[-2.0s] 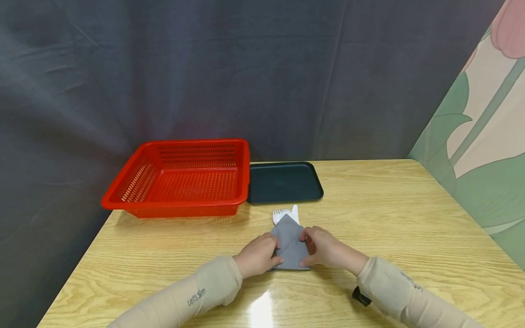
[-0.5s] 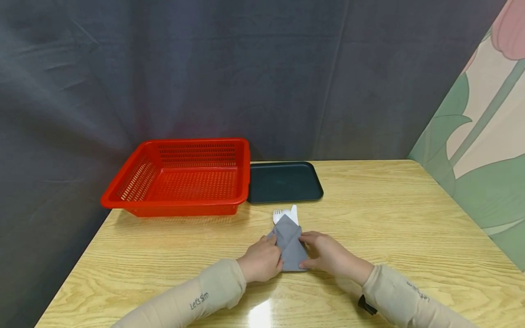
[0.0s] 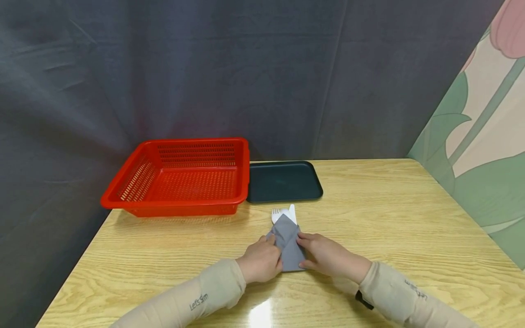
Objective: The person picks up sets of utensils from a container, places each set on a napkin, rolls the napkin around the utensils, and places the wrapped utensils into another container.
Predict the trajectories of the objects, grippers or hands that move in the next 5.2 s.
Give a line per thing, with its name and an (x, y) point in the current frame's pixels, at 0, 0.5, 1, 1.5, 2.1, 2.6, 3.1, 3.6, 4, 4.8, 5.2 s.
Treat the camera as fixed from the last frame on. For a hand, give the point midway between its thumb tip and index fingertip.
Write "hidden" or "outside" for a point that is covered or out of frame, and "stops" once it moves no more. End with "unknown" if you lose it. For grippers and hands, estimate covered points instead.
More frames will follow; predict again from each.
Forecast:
gray napkin bundle with white plastic cutlery: (287, 242) (287, 242) (285, 241) (284, 240) (283, 240) (283, 237) (283, 237) (282, 238) (281, 237) (281, 237) (277, 240)
left hand: (285, 259) (293, 256) (285, 259) (284, 258) (283, 256) (281, 257) (280, 257) (279, 258) (278, 257) (277, 251) (264, 253)
right hand: (305, 253) (304, 253) (301, 252) (293, 254) (290, 254) (283, 259) (284, 266) stops

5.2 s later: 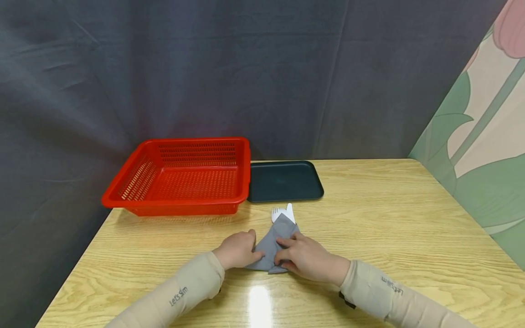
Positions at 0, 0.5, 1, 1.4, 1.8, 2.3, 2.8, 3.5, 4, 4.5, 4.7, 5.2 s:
gray napkin bundle with white plastic cutlery: (277, 240) (276, 240) (278, 239) (280, 238) (281, 238) (280, 238) (281, 237) (284, 238) (286, 238) stops
left hand: (265, 252) (256, 256) (265, 252) (273, 251) (279, 252) (271, 254) (277, 251) (288, 248) (292, 249) (291, 260) (290, 263) (289, 268)
right hand: (284, 266) (285, 266) (285, 266) (288, 266) (288, 265) (288, 268) (288, 266) (290, 256) (290, 256) (291, 252) (294, 251) (302, 247)

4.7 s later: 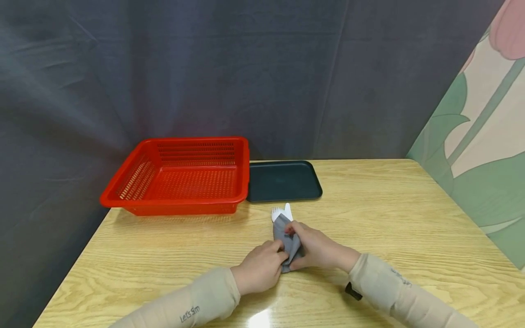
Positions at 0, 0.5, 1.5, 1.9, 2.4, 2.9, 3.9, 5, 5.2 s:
left hand: (289, 262) (288, 267) (291, 276) (291, 277) (291, 275) (295, 273) (297, 276) (291, 263) (291, 264)
right hand: (293, 250) (300, 246) (309, 254) (312, 251) (304, 249) (305, 255) (308, 252) stops

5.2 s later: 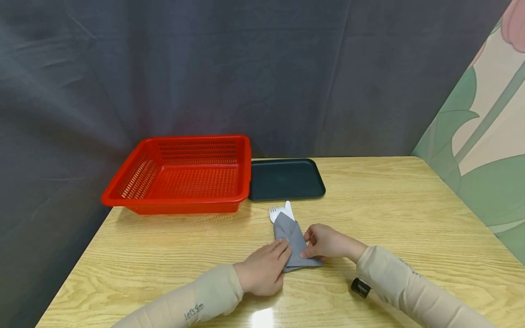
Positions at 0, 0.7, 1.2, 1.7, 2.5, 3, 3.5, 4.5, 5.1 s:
gray napkin bundle with white plastic cutlery: (290, 237) (291, 237) (290, 235) (291, 233) (290, 223) (288, 212) (281, 206) (290, 213) (292, 214)
right hand: (309, 249) (308, 253) (309, 254) (306, 252) (302, 242) (298, 232) (296, 229) (299, 230) (301, 230)

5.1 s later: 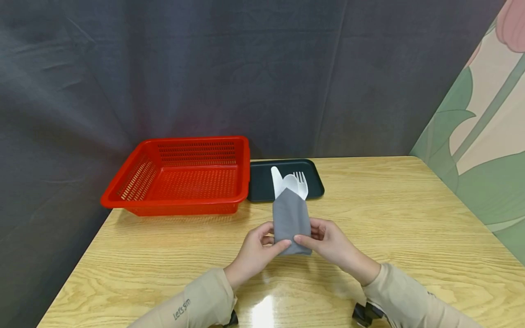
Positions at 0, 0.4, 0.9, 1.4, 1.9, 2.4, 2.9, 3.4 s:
right hand: (299, 230) (298, 227) (299, 228) (300, 228) (301, 228) (302, 227) (311, 221) unknown

